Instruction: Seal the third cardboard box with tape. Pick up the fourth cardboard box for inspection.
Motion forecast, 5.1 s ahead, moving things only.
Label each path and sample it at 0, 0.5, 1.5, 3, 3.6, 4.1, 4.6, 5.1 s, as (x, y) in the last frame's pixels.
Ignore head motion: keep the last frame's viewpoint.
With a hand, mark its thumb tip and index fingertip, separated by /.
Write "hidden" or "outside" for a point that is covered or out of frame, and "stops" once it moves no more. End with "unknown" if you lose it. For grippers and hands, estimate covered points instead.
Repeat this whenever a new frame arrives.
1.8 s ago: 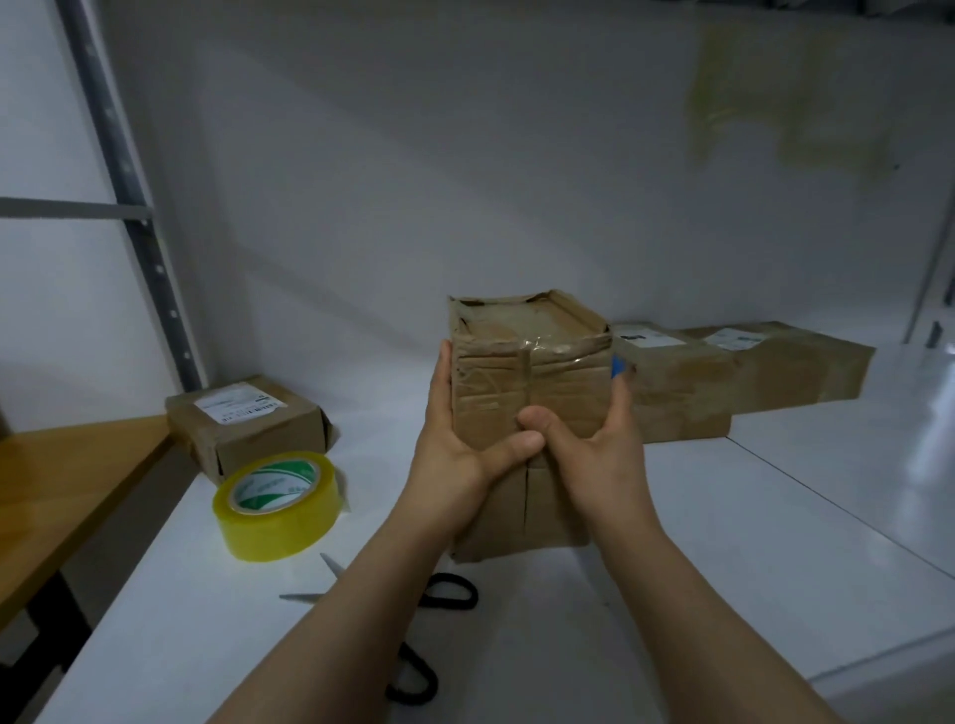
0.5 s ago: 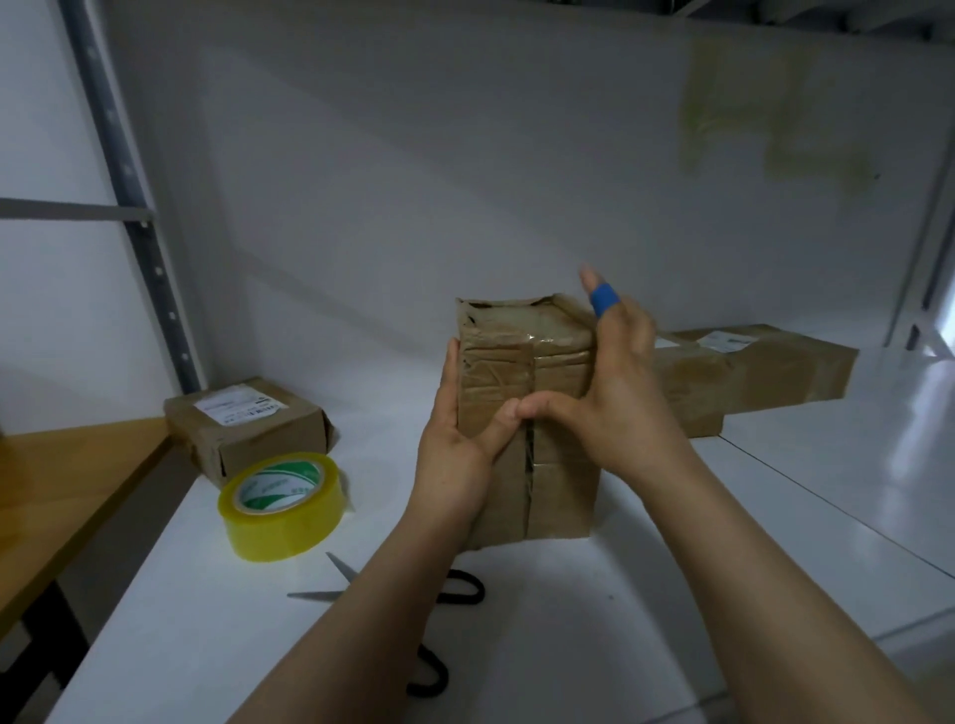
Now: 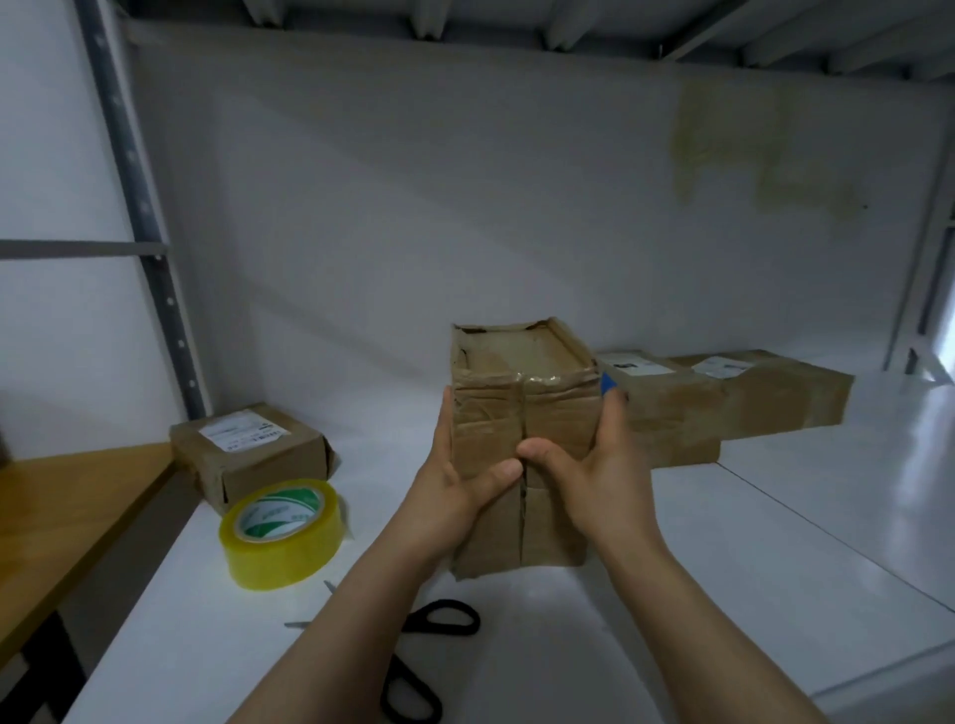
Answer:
large brown cardboard box: (525, 445) (546, 412) (521, 457) (524, 401) (512, 393) stops
small flat cardboard box with white label: (249, 454) (249, 454) (249, 454) (249, 454) (249, 454) (268, 442) (283, 438) (349, 387)
left hand: (525, 468)/(487, 400) (453, 475)/(490, 409) (430, 407)/(410, 403) (400, 455)/(406, 434) (205, 462)/(237, 487) (239, 455)/(216, 471) (262, 452)/(277, 456) (276, 469)/(288, 481)
right hand: (523, 441)/(575, 392) (612, 430)/(623, 397) (583, 398)/(559, 390) (472, 416)/(473, 376) (316, 426)/(338, 431) (318, 404)/(368, 413) (304, 422)/(350, 412) (374, 405)/(407, 359)

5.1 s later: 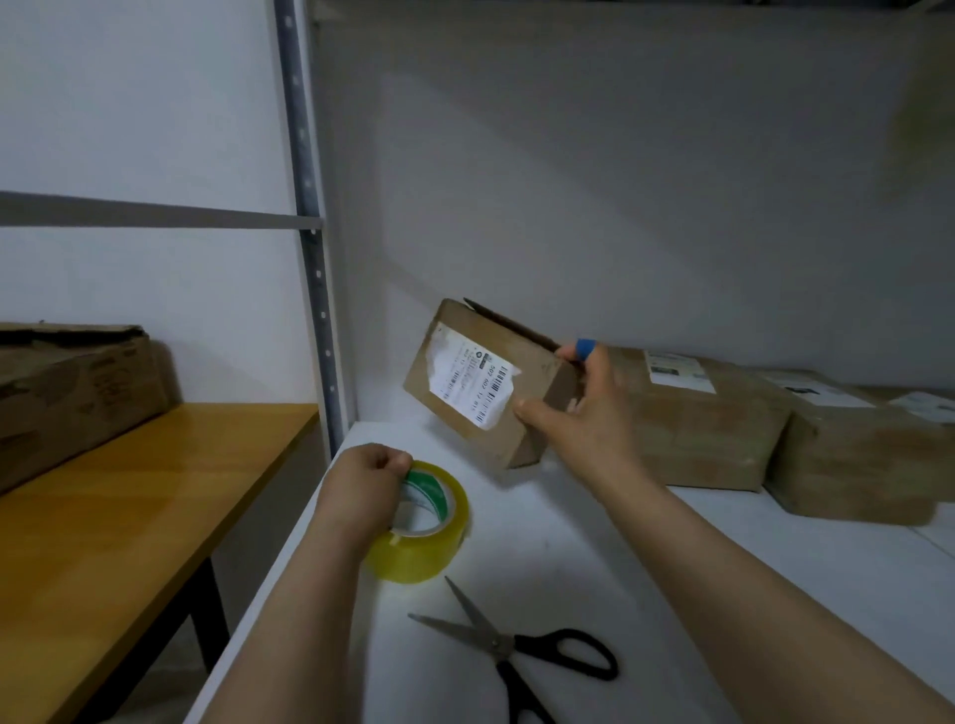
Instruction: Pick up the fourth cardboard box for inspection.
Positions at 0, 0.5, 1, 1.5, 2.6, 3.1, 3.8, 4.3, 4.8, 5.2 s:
small flat cardboard box with white label: (491, 382) (524, 404) (532, 431) (567, 413) (578, 442) (574, 454) (611, 432) (624, 469) (627, 463) (650, 482)
roll of yellowish packing tape: (418, 519) (445, 521) (467, 576) stops
left hand: (405, 453)/(415, 467) (424, 463)/(434, 471) (463, 423)/(460, 390) (520, 469)/(495, 367) (549, 484)/(513, 391) (538, 439)/(510, 415) (512, 446)/(520, 386) (569, 496)/(549, 389) (537, 430)/(554, 386) (554, 460)/(569, 403)
right hand: (516, 405)/(553, 359) (560, 453)/(599, 384) (592, 454)/(619, 376) (637, 447)/(647, 372) (625, 423)/(642, 392) (628, 412)/(602, 385) (685, 393)/(644, 389) (708, 431)/(647, 403) (689, 411)/(675, 421) (700, 422)/(687, 428)

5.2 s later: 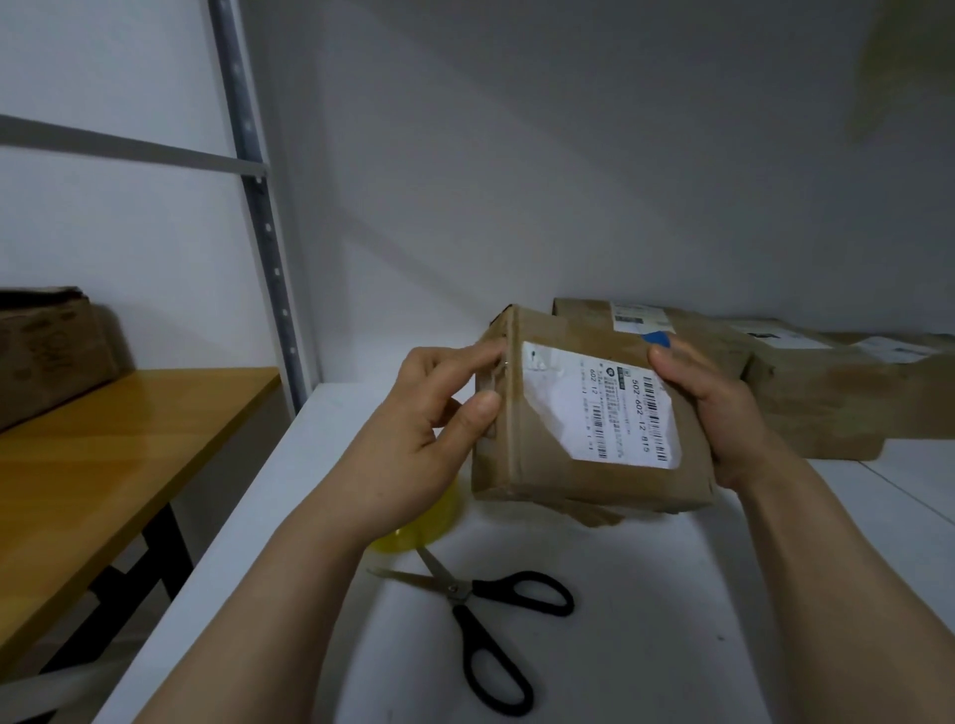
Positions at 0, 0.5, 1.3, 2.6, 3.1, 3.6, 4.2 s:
small flat cardboard box with white label: (592, 413) (604, 454) (617, 475) (613, 435) (576, 425) (532, 424) (498, 344)
left hand: (493, 393)/(512, 339) (517, 455)/(502, 401) (526, 491)/(526, 441) (494, 398)/(492, 369) (534, 500)/(482, 302) (464, 400)/(456, 348) (385, 339)/(462, 364)
right hand: (650, 357)/(637, 365) (642, 379)/(625, 372) (642, 391)/(624, 382) (650, 370)/(621, 381) (616, 359)/(592, 371) (629, 321)/(561, 370) (581, 394)/(589, 298)

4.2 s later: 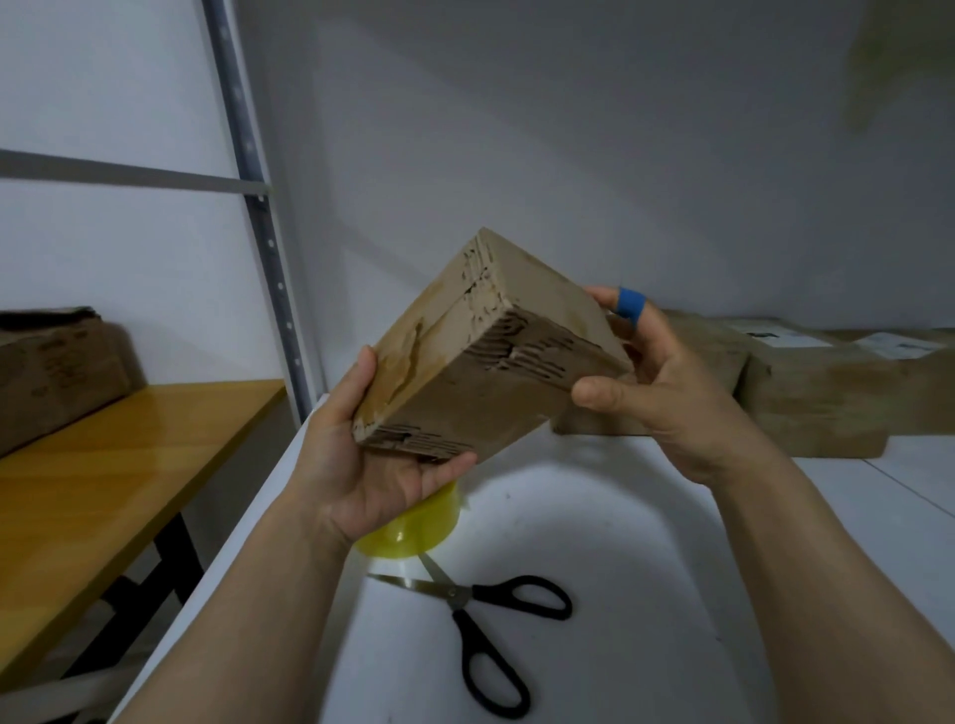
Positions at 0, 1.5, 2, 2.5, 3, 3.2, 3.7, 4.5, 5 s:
small flat cardboard box with white label: (489, 351) (498, 349) (507, 336) (519, 325) (541, 327) (535, 331) (538, 345) (532, 366) (525, 374)
left hand: (379, 348)/(457, 370) (459, 416)/(444, 349) (489, 414)/(443, 353) (527, 400)/(453, 359) (490, 415)/(488, 393) (491, 433)/(476, 409) (496, 460)/(491, 422) (502, 467)/(498, 443) (505, 454)/(496, 411)
right hand: (570, 398)/(578, 303) (579, 388)/(578, 312) (595, 341)/(640, 313) (551, 347)/(595, 311) (571, 340)/(616, 281) (563, 353)/(608, 282) (571, 358)/(607, 291) (564, 367)/(592, 306) (559, 374)/(580, 315)

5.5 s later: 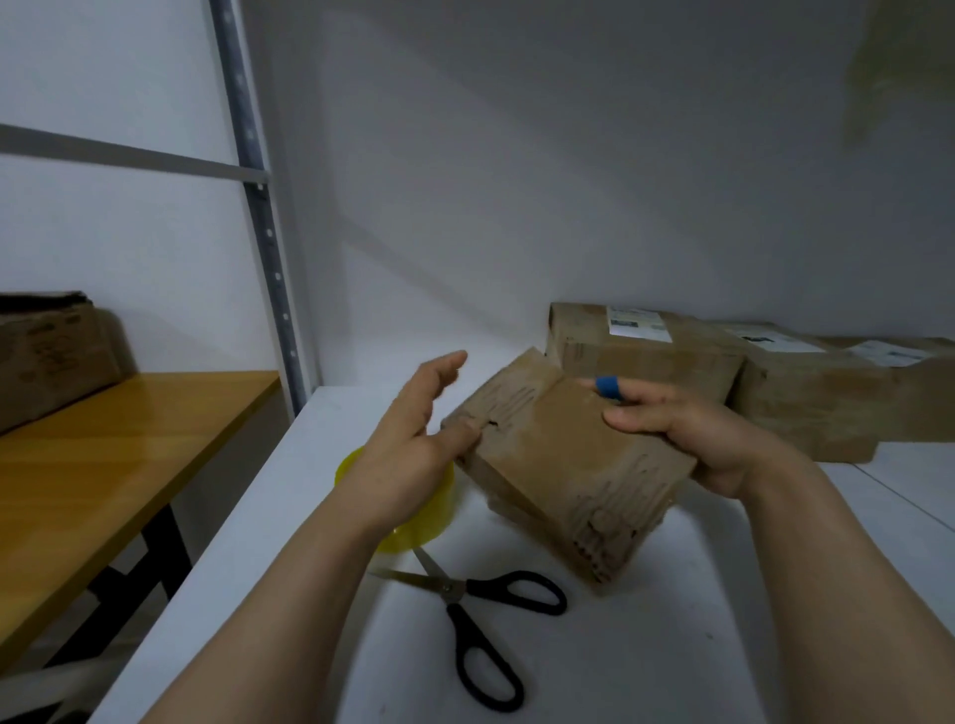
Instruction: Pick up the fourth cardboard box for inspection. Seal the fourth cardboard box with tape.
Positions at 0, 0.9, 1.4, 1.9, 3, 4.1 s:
small flat cardboard box with white label: (571, 466) (616, 481) (622, 507) (623, 498) (620, 513) (620, 513)
roll of yellowish packing tape: (395, 500) (395, 500) (395, 500) (395, 500) (351, 383) (517, 377)
left hand: (477, 420)/(474, 355) (556, 522)/(526, 436) (555, 532)/(535, 442) (574, 515)/(536, 428) (381, 414)/(375, 406) (512, 332)/(547, 319)
right hand: (601, 418)/(572, 391) (635, 425)/(598, 408) (628, 447)/(589, 438) (601, 437)/(581, 428) (493, 368)/(482, 379) (537, 458)/(523, 430)

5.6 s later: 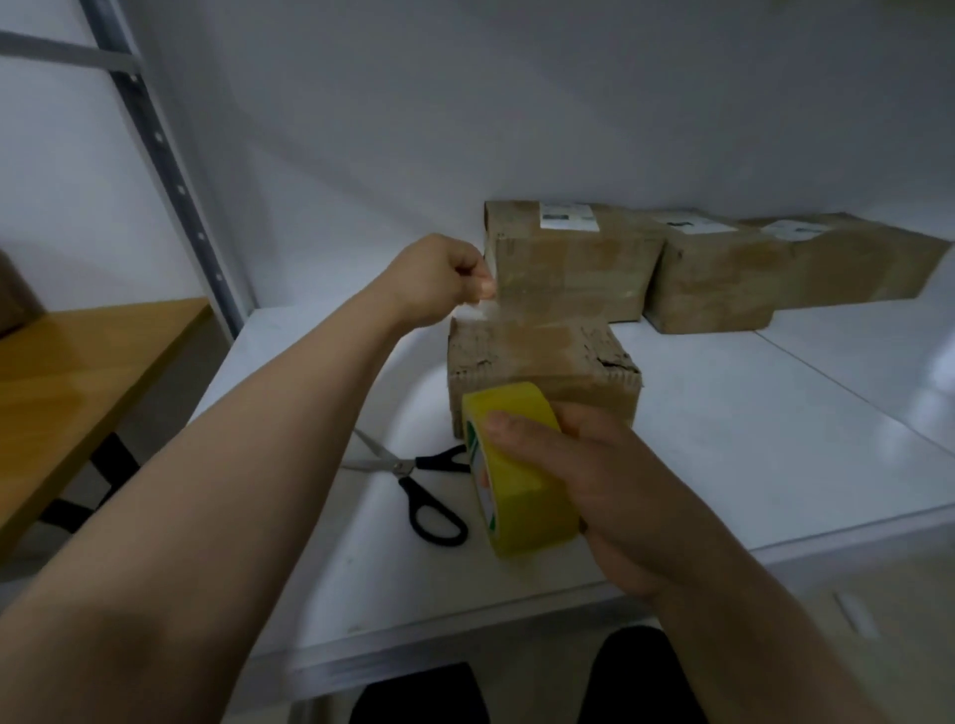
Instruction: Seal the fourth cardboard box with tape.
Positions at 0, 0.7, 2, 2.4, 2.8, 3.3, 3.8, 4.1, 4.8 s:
small flat cardboard box with white label: (545, 373) (545, 373) (545, 373) (545, 373) (532, 372) (524, 356) (522, 343) (525, 345) (511, 331)
roll of yellowish packing tape: (521, 467) (502, 463) (495, 470) (494, 473) (490, 466) (490, 434) (488, 428) (489, 428) (514, 412)
left hand: (487, 285)/(486, 291) (480, 299)/(484, 308) (466, 276)/(471, 275) (493, 352)/(510, 333) (496, 384)/(511, 339) (496, 364)/(497, 313) (471, 413)/(468, 279) (484, 412)/(485, 301) (478, 410)/(466, 312)
right hand: (489, 425)/(466, 440) (489, 419)/(458, 427) (488, 423)/(453, 426) (494, 429)/(456, 424) (466, 419)/(461, 443) (468, 415)/(471, 428) (475, 441)/(460, 439) (480, 446)/(462, 440) (540, 331)/(549, 402)

